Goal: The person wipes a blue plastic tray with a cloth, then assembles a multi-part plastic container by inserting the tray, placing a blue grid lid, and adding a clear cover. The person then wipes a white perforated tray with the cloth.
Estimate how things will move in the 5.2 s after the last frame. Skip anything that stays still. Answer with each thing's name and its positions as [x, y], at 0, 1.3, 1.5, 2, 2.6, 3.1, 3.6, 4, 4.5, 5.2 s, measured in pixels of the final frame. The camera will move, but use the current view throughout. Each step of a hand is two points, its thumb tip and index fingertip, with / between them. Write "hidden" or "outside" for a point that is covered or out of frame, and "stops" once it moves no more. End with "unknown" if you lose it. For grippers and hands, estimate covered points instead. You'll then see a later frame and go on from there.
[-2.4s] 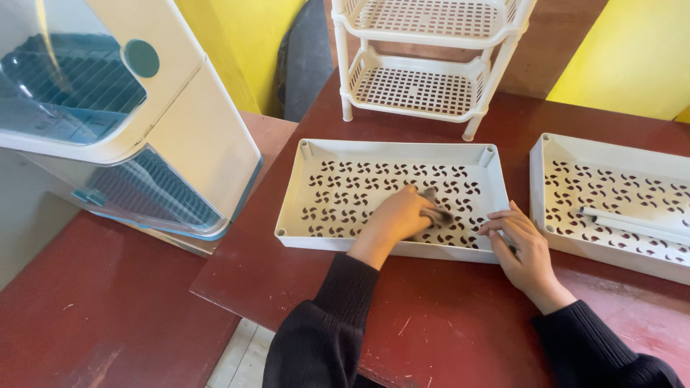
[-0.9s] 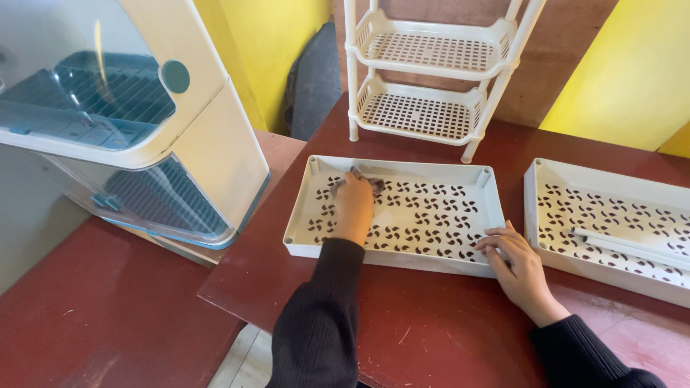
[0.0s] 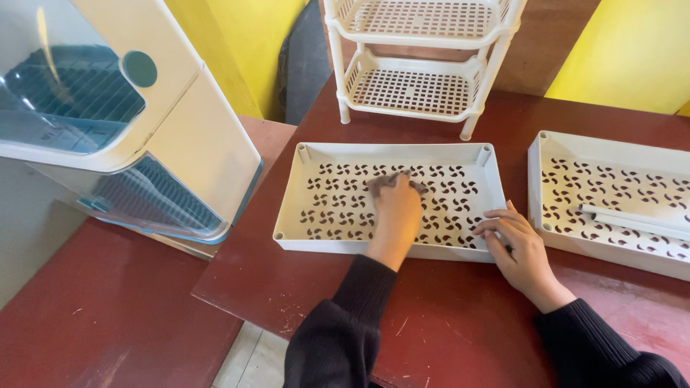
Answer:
gray cloth: [395, 186] [409, 211] [397, 209] [376, 210] [369, 214] [357, 207] [348, 218] [323, 174] [311, 226] [323, 178]
white perforated tray: [391, 200] [401, 216] [402, 211] [403, 206] [405, 206] [407, 206] stops
left hand: [409, 197]/[401, 191] [303, 198]/[303, 166] [303, 199]/[301, 160] [301, 201]/[307, 165] [301, 200]/[307, 164] [299, 200]/[306, 164] [300, 199]/[306, 163] [307, 175]/[309, 160] stops
right hand: [490, 231]/[480, 232] [419, 224]/[432, 189] [385, 218]/[391, 185] [380, 220]/[363, 202] [374, 224]/[352, 203] [363, 225]/[346, 195] [360, 238]/[333, 217] [329, 188]/[317, 166] [321, 229]/[303, 227] [332, 201]/[324, 167]

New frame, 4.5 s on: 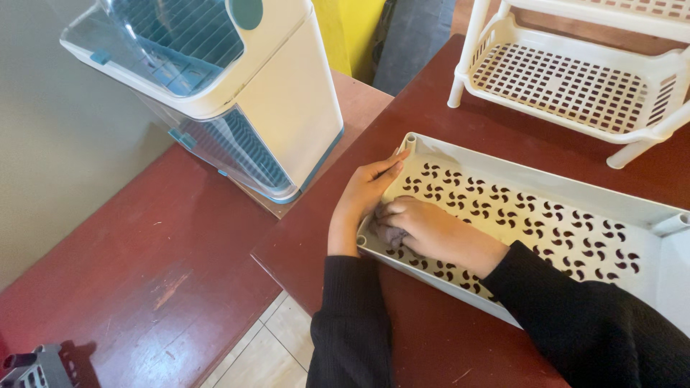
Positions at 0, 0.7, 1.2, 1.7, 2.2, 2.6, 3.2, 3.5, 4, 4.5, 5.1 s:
gray cloth: [391, 228] [419, 177] [421, 168] [421, 173] [420, 179] [437, 197] [552, 219] [604, 224] [641, 240] [603, 267] [621, 217]
left hand: [401, 166]/[406, 151] [401, 168]/[408, 152] [402, 166]/[411, 150] [403, 166]/[410, 151] [401, 166]/[409, 151] [404, 177]/[409, 151] [396, 184]/[411, 153] [398, 185]/[412, 151] [400, 186]/[411, 151] stops
right hand: [402, 235]/[382, 228] [421, 205]/[423, 163] [417, 191]/[424, 155] [414, 191]/[418, 165] [415, 195]/[421, 173] [441, 209]/[431, 186] [559, 220]/[555, 203] [606, 236]/[609, 227] [631, 242]/[652, 239] [595, 263]/[608, 255] [592, 225]/[598, 219]

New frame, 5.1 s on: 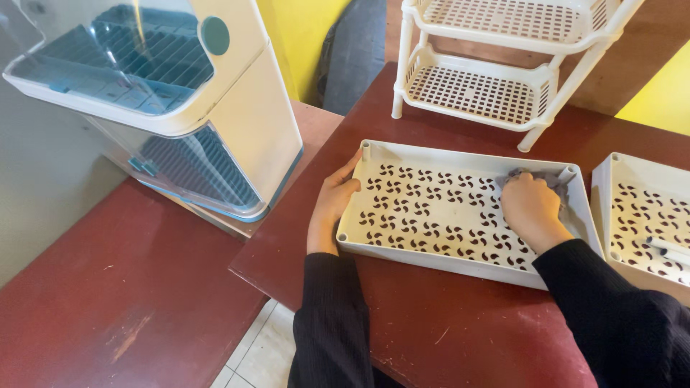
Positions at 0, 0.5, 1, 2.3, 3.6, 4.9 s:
gray cloth: [530, 185] [480, 181] [472, 187] [487, 200] [466, 207] [387, 224]
white perforated tray: [466, 213] [464, 210] [467, 212] [470, 210] [477, 213] [482, 213]
left hand: [357, 188]/[359, 152] [355, 186]/[357, 151] [359, 185]/[360, 150] [364, 191]/[364, 147] [388, 208]/[362, 148] [370, 182]/[370, 141]
right hand: [512, 196]/[516, 191] [474, 203]/[483, 185] [473, 202]/[465, 192] [479, 220]/[473, 200] [475, 233]/[446, 204] [412, 238]/[383, 231]

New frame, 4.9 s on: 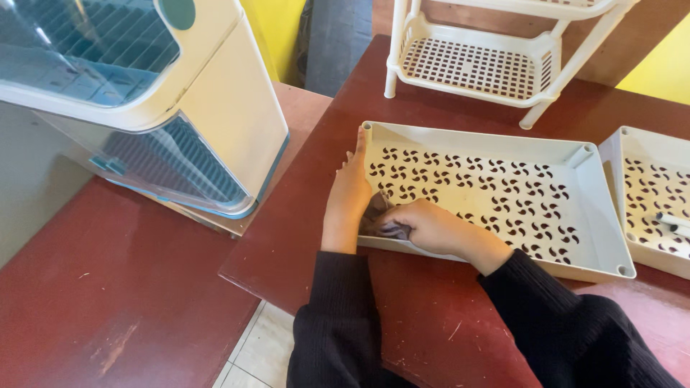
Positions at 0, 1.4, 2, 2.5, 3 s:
gray cloth: [385, 218] [533, 223] [459, 201] [433, 213] [485, 188]
left hand: [363, 173]/[361, 127] [354, 174]/[362, 130] [351, 175]/[358, 127] [351, 178]/[359, 129] [385, 188]/[360, 130]
right hand: [412, 232]/[381, 226] [551, 229]/[515, 217] [468, 224]/[446, 201] [461, 232]/[428, 215] [471, 219]/[465, 197]

